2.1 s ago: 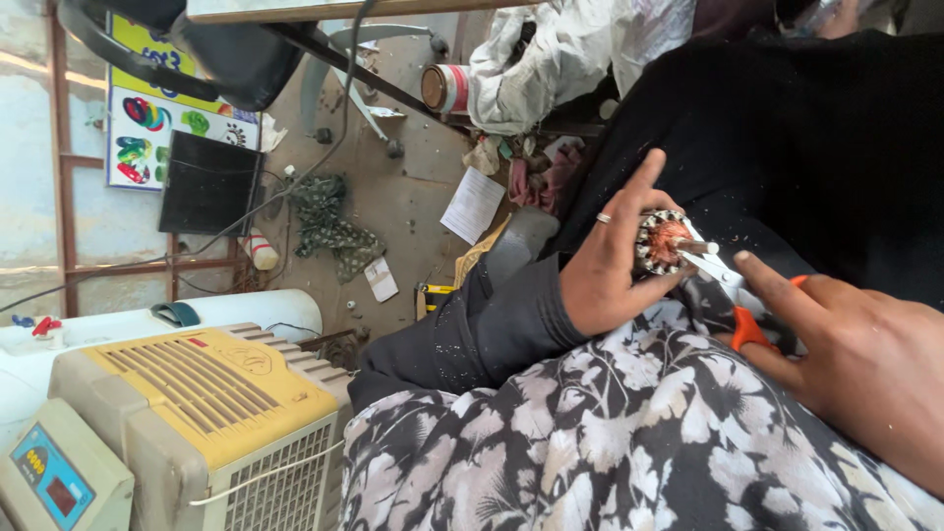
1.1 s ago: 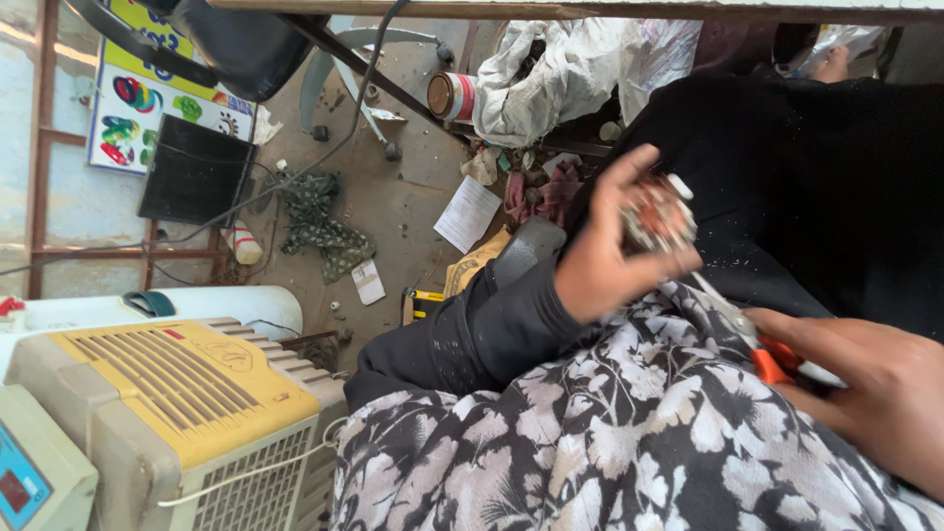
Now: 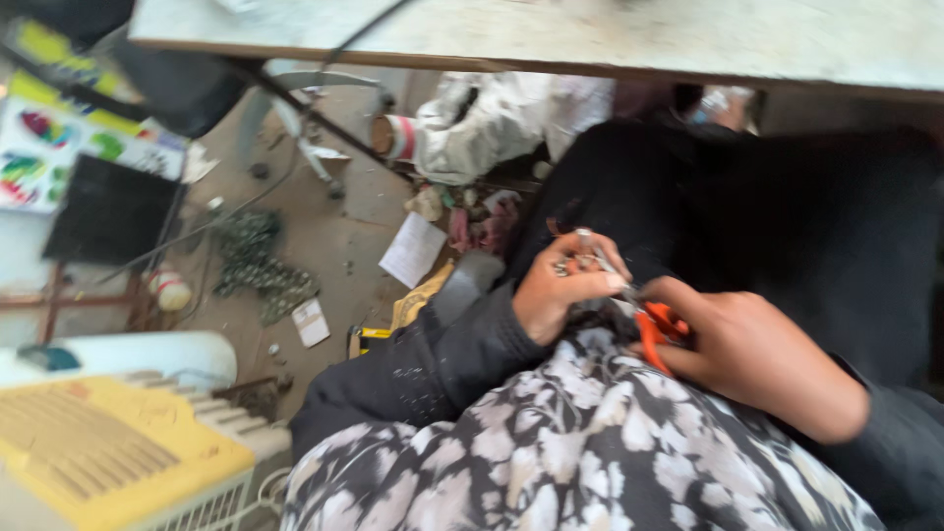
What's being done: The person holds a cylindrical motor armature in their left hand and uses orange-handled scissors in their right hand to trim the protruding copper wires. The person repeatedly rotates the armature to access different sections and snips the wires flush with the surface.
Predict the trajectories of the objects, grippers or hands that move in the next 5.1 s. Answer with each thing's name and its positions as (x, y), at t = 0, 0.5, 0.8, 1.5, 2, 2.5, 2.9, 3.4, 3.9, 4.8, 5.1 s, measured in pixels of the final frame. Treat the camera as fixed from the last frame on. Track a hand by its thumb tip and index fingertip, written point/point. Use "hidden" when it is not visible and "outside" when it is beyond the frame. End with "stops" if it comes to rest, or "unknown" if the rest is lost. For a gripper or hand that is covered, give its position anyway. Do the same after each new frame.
copper-wound motor armature: (581, 271) (580, 276) (566, 265) (571, 267) (569, 261) (604, 282) (591, 286) (613, 273) (630, 298) (626, 301) (625, 284)
orange-handled scissors: (643, 313) (654, 307) (625, 287) (693, 262) (657, 257) (660, 253) (665, 239) (785, 250) (681, 310) (658, 285) (716, 292)
left hand: (614, 282)/(616, 264) (596, 266)/(607, 253) (580, 239)/(589, 234) (590, 251)/(598, 235) (582, 247)/(582, 235) (623, 306)/(656, 275) (601, 281)/(651, 229) (637, 305)/(643, 236) (648, 349)/(666, 263) (648, 338)/(661, 280) (651, 321)/(658, 266)
right hand: (640, 350)/(640, 294) (666, 342)/(678, 313) (680, 338)/(657, 303) (686, 266)/(674, 270) (680, 262)/(693, 223) (681, 256)/(698, 239) (678, 275)/(676, 226) (730, 279)/(708, 262) (706, 325)/(689, 300) (692, 340)/(670, 303) (722, 326)/(718, 302)

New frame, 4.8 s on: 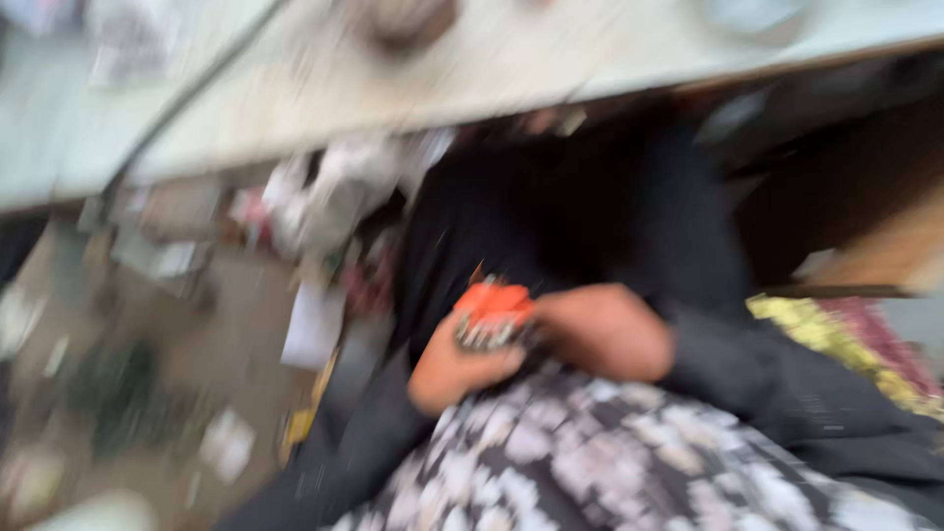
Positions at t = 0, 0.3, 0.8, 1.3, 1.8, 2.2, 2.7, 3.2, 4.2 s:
copper-wound motor armature: (487, 330) (475, 318) (492, 329) (499, 335) (499, 329) (506, 331) (501, 324) (485, 328) (497, 322)
orange-handled scissors: (509, 305) (558, 294) (537, 333) (535, 334) (527, 315) (518, 316) (524, 311) (503, 312) (541, 308)
left hand: (515, 359)/(512, 299) (507, 345)/(497, 292) (524, 363)/(512, 308) (530, 362)/(516, 310) (532, 357)/(516, 303) (535, 359)/(517, 303) (529, 353)/(508, 302) (516, 347)/(497, 300) (526, 353)/(525, 296)
right hand: (553, 344)/(523, 319) (574, 321)/(561, 303) (559, 333)/(545, 317) (566, 345)/(550, 321) (568, 346)/(548, 319) (557, 348)/(545, 324) (554, 352)/(544, 329) (549, 352)/(547, 331) (572, 342)/(564, 316)

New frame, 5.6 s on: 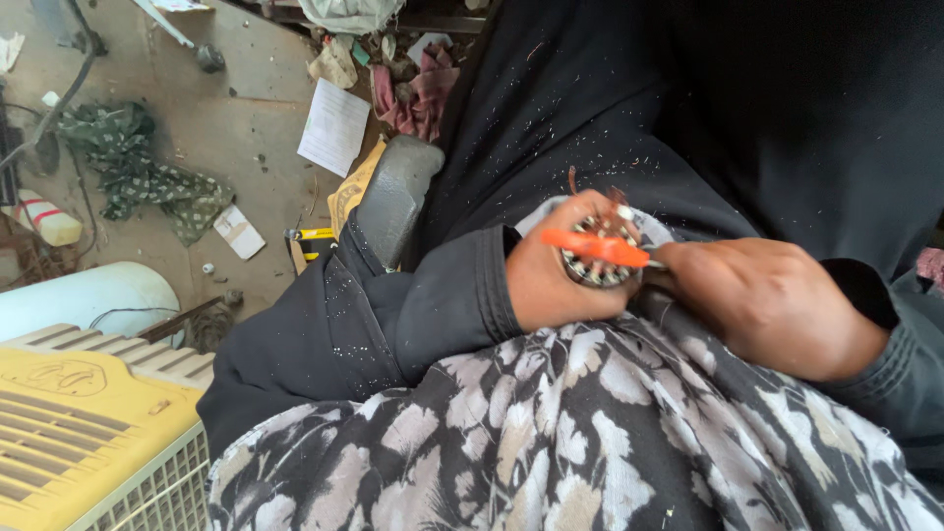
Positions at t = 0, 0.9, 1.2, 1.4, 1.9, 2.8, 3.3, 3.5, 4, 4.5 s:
copper-wound motor armature: (599, 255) (586, 265) (587, 265) (589, 264) (584, 256) (586, 246) (565, 227) (561, 220) (560, 218) (565, 225)
orange-handled scissors: (634, 258) (687, 267) (668, 271) (660, 276) (670, 265) (657, 236) (692, 237) (689, 228) (698, 231) (691, 252)
left hand: (630, 292)/(628, 241) (628, 310)/(628, 244) (629, 304)/(631, 243) (625, 302)/(630, 244) (625, 296)/(631, 238) (617, 288)/(616, 231) (601, 278)/(598, 225) (597, 269)/(591, 219) (597, 268)/(594, 212) (602, 279)/(595, 223)
right hand: (679, 294)/(663, 259) (697, 310)/(696, 275) (688, 308)/(685, 273) (687, 314)/(677, 279) (690, 306)/(688, 272) (673, 276)/(675, 240) (706, 277)/(705, 242) (700, 268)/(698, 230) (683, 255)/(690, 220) (678, 273)/(672, 231)

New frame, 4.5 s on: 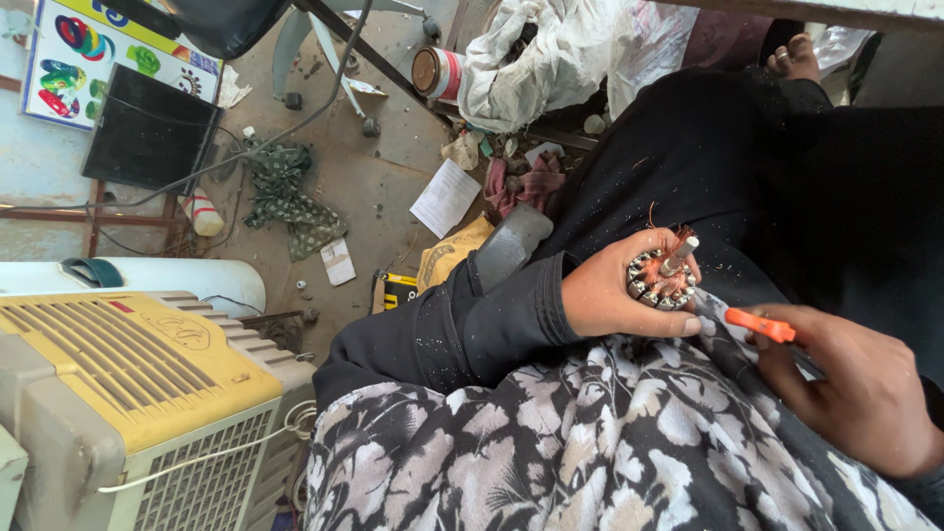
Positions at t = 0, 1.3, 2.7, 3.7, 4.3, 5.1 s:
copper-wound motor armature: (661, 279) (673, 289) (658, 268) (670, 284) (678, 310) (676, 311)
orange-handled scissors: (779, 333) (766, 328) (764, 329) (813, 400) (793, 417) (792, 439)
left hand: (689, 334)/(690, 283) (697, 341)/(704, 291) (691, 305)/(694, 266) (698, 328)/(710, 279) (695, 347)/(710, 293) (691, 356)/(712, 306)
right hand: (762, 352)/(762, 310) (753, 346)/(757, 311) (737, 336)/(754, 317) (768, 375)/(742, 315) (766, 395)/(722, 329) (785, 422)/(719, 351)

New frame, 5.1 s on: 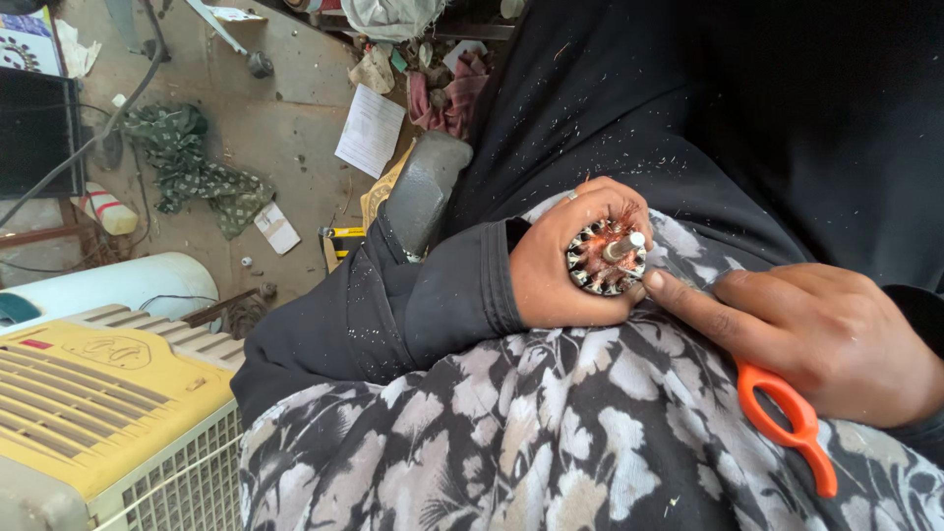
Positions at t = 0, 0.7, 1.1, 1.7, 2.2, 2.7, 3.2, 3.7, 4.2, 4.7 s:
copper-wound motor armature: (606, 257) (607, 270) (610, 266) (605, 244) (601, 240) (602, 237) (608, 248) (605, 248) (611, 260) (609, 255)
orange-handled scissors: (742, 361) (743, 377) (737, 378) (741, 326) (736, 319) (737, 317) (740, 325) (748, 336) (735, 353) (723, 330)
right hand: (735, 344)/(660, 286) (737, 355)/(664, 304) (748, 354)/(661, 295) (726, 331)/(669, 260) (719, 325)/(673, 258) (724, 322)/(676, 253) (713, 333)/(669, 260) (721, 331)/(674, 262) (726, 343)/(655, 285) (722, 342)/(653, 271)

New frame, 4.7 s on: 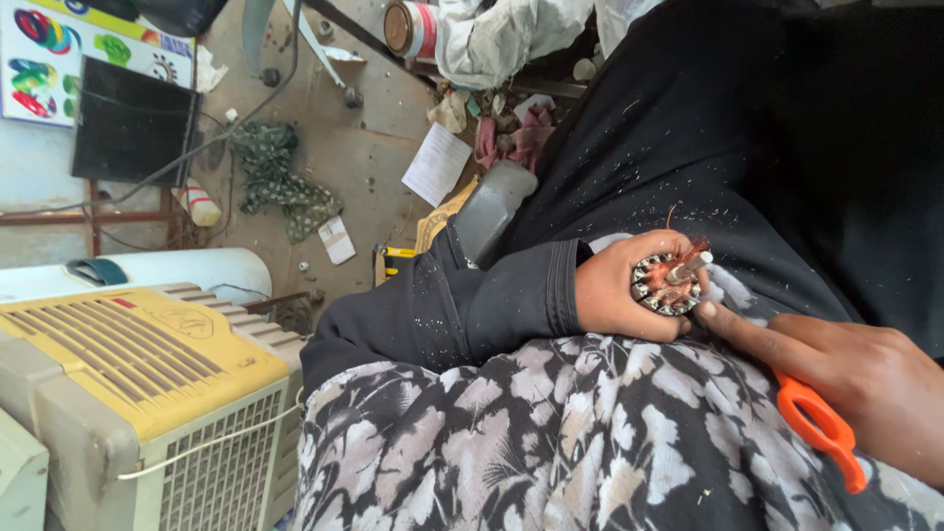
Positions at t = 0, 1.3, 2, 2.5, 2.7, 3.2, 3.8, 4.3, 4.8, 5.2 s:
copper-wound motor armature: (667, 283) (583, 202) (582, 205) (634, 253) (637, 256) (637, 253) (639, 251) (650, 260) (655, 280) (657, 278)
orange-handled scissors: (779, 375) (835, 329) (820, 209) (797, 326) (794, 329) (796, 328) (786, 331) (795, 366) (780, 388) (768, 390)
left hand: (681, 333)/(702, 289) (629, 232)/(618, 187) (627, 235)/(621, 188) (666, 305)/(674, 258) (668, 306)/(679, 258) (668, 304)/(676, 260) (668, 301)/(680, 252) (673, 305)/(687, 262) (674, 324)/(693, 273) (674, 319)/(694, 269)
right hand: (776, 388)/(709, 306) (772, 299)/(744, 237) (774, 202)/(766, 155) (752, 315)/(727, 255) (749, 316)/(726, 261) (750, 316)/(729, 262) (745, 321)/(717, 264) (759, 353)/(719, 292) (765, 381)/(704, 313) (770, 392)/(708, 308)

